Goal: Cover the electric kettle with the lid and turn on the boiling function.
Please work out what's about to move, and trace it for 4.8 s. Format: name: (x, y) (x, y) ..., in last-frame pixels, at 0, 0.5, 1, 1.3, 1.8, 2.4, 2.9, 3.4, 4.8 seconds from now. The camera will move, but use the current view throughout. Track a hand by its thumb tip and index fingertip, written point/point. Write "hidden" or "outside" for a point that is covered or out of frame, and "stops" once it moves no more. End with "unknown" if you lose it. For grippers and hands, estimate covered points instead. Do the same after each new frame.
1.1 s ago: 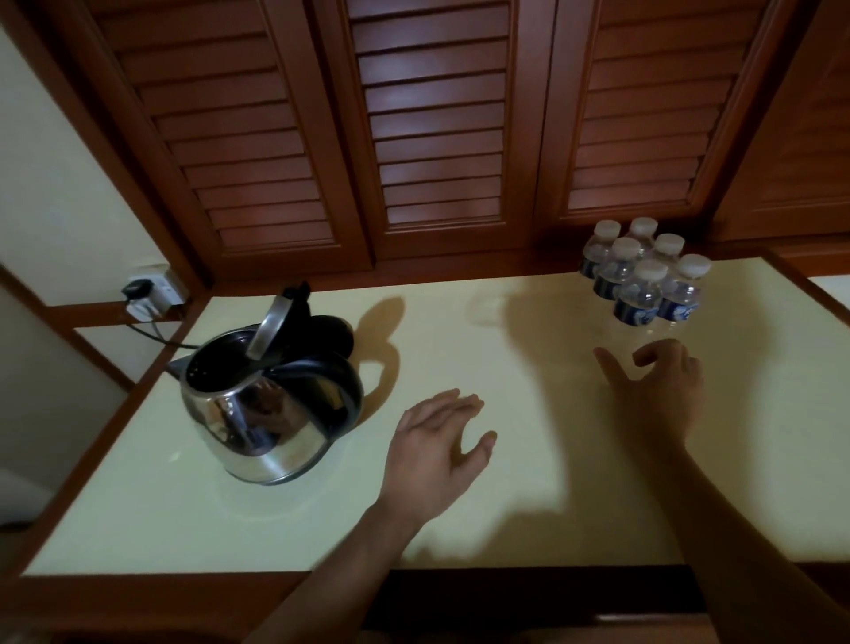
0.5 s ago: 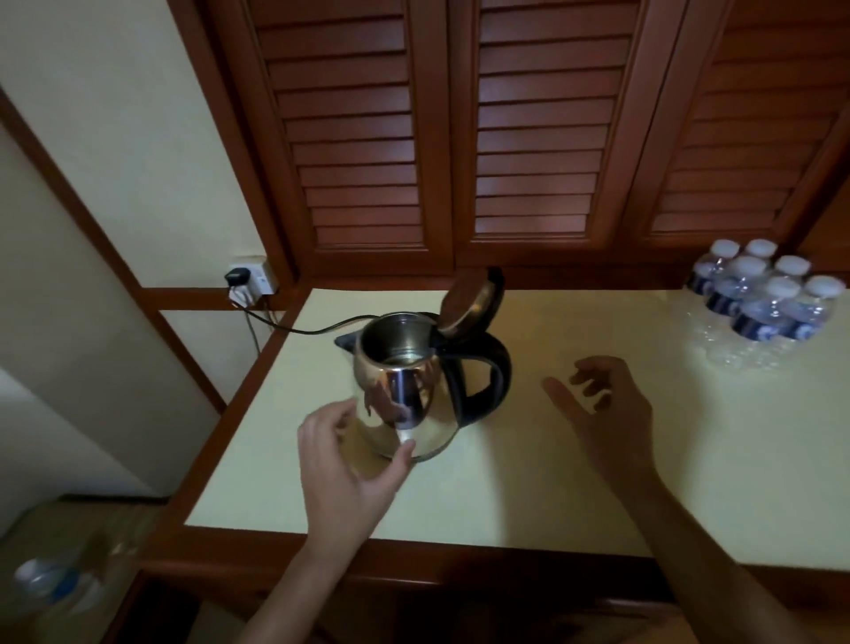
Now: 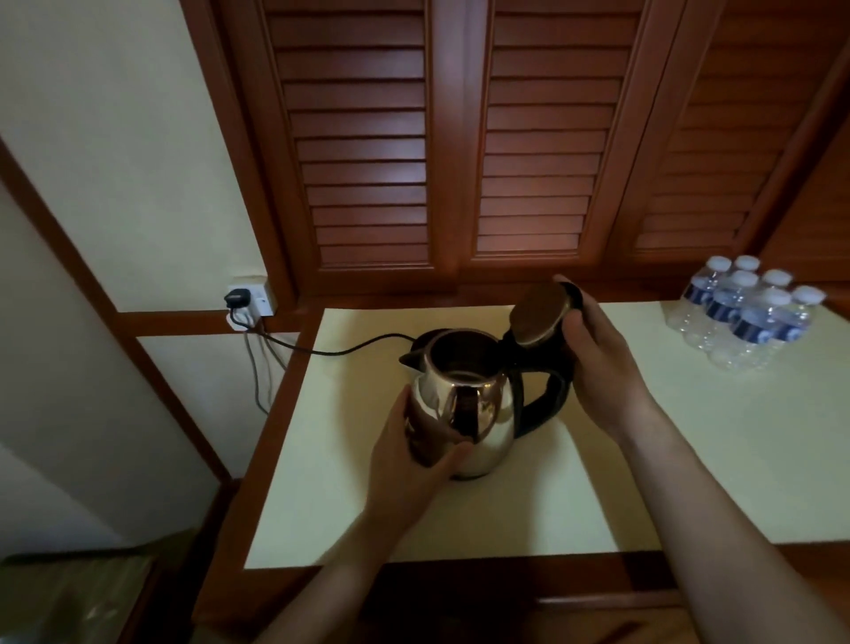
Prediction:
stainless steel electric kettle with black lid and handle: (469, 405) (465, 406) (465, 406) (462, 405) (467, 403) (458, 355) (455, 319) stops
left hand: (470, 445)/(422, 380) (470, 440)/(414, 380) (469, 439)/(410, 382) (467, 440)/(413, 382) (467, 440)/(433, 377) (452, 377)/(428, 321) (443, 341)/(427, 320) (443, 331)/(427, 308) (448, 332)/(429, 294)
right hand: (560, 310)/(552, 282) (439, 356)/(449, 300) (434, 358)/(445, 326) (444, 345)/(449, 323) (550, 325)/(537, 372) (536, 306)/(544, 321) (521, 269)/(525, 284) (510, 259)/(513, 272) (506, 249)/(505, 280)

